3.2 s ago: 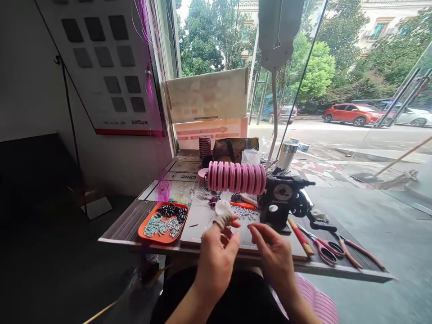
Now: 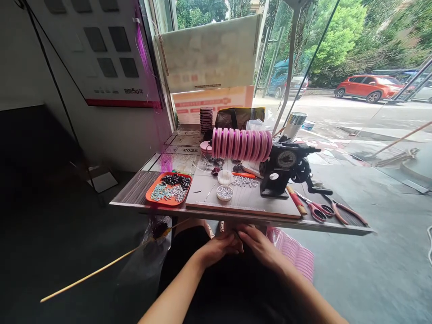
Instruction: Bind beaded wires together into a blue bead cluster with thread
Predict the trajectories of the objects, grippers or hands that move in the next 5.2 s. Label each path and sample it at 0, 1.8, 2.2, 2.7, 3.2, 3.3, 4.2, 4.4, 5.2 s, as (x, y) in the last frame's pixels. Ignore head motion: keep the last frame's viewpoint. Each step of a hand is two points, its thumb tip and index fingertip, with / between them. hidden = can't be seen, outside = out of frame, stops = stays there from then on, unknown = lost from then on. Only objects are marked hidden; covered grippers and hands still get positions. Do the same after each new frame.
white round plastic lid: (225, 177) (224, 172) (226, 174) (239, 185) (238, 185) (235, 185) stops
left hand: (237, 233)/(237, 243) (219, 178)/(219, 168) (226, 182)/(223, 172) (239, 194)/(241, 173) (237, 195)/(240, 177) (234, 194)/(239, 174) (184, 188)/(181, 182) (175, 185)/(176, 179) (214, 161)/(212, 159)

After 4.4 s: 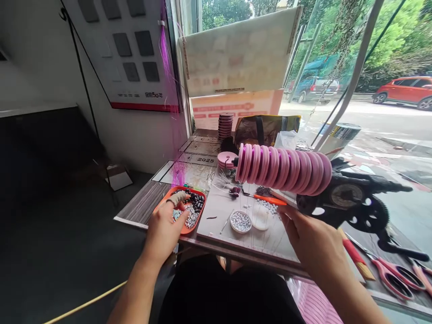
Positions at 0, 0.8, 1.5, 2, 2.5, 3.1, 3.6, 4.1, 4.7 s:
bundle of blue beaded wires: (223, 184) (232, 186) (240, 187) (259, 196) hidden hidden hidden (255, 198) (183, 253)
left hand: (187, 209)/(189, 200) (235, 178)/(232, 175) (246, 197)/(244, 198) (257, 200)/(253, 207) (261, 201)/(258, 208) (262, 204)/(260, 210) (263, 206)/(260, 211) (254, 204)/(254, 207) (194, 266)/(194, 254)
right hand: (282, 218)/(279, 216) (286, 223)/(280, 224) (296, 230)/(289, 234) (295, 232)/(285, 235) (295, 235)/(285, 238) (293, 235)/(285, 239) (290, 235)/(282, 239) (299, 234)/(288, 235) (292, 221)/(290, 227)

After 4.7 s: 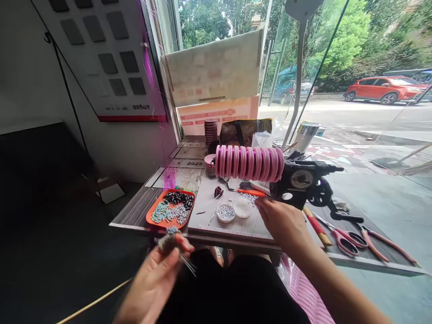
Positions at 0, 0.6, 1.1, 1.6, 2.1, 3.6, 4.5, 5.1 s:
bundle of blue beaded wires: (174, 239) (206, 293) (209, 298) (209, 296) (207, 296) (207, 297) (206, 303) (215, 318)
thin purple thread: hidden (229, 302) (226, 310) (228, 306) (227, 305) (226, 302) (225, 305) (256, 323)
left hand: (184, 248)/(185, 241) (217, 296)/(219, 289) (220, 297)/(222, 305) (218, 297)/(220, 302) (217, 301)/(217, 304) (221, 300)/(222, 301) (223, 302)/(223, 306) (233, 320)/outside
right hand: (266, 207)/(266, 213) (243, 306)/(242, 314) (240, 315)/(238, 323) (240, 312)/(239, 319) (240, 308)/(238, 321) (235, 301)/(232, 311) (233, 303)/(231, 313) (213, 283)/(219, 288)

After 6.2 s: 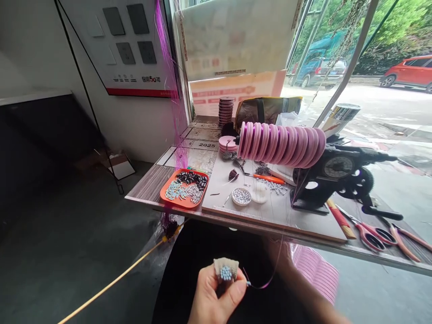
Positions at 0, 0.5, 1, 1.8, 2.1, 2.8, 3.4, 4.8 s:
bundle of blue beaded wires: (226, 274) (216, 252) (210, 253) (215, 250) (213, 249) (212, 255) (213, 255) (195, 242)
thin purple thread: (265, 285) (245, 260) (236, 268) (237, 265) (238, 267) (238, 260) (231, 266) (230, 264)
left hand: (246, 278)/(243, 287) (232, 254)/(231, 256) (222, 250)/(228, 262) (224, 249)/(218, 265) (225, 249)/(223, 255) (228, 255)/(226, 260) (224, 253)/(230, 261) (219, 248)/(211, 240)
right hand: (261, 236)/(262, 234) (285, 296)/outside (241, 269)/(238, 273) (252, 267)/(248, 276) (254, 270)/(249, 279) (251, 264)/(249, 273) (240, 267)/(238, 272) (247, 263)/(241, 274)

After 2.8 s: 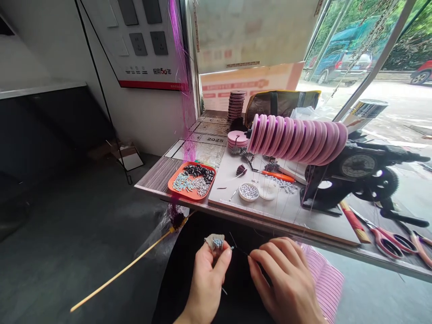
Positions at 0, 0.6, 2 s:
bundle of blue beaded wires: (217, 245) (217, 245) (200, 232)
thin purple thread: (242, 252) (235, 257) (234, 255)
left hand: (233, 246)/(230, 251) (229, 244)/(234, 252) (223, 239)/(216, 232)
right hand: (256, 256)/(253, 265) (244, 258)/(242, 263) (251, 255)/(245, 265)

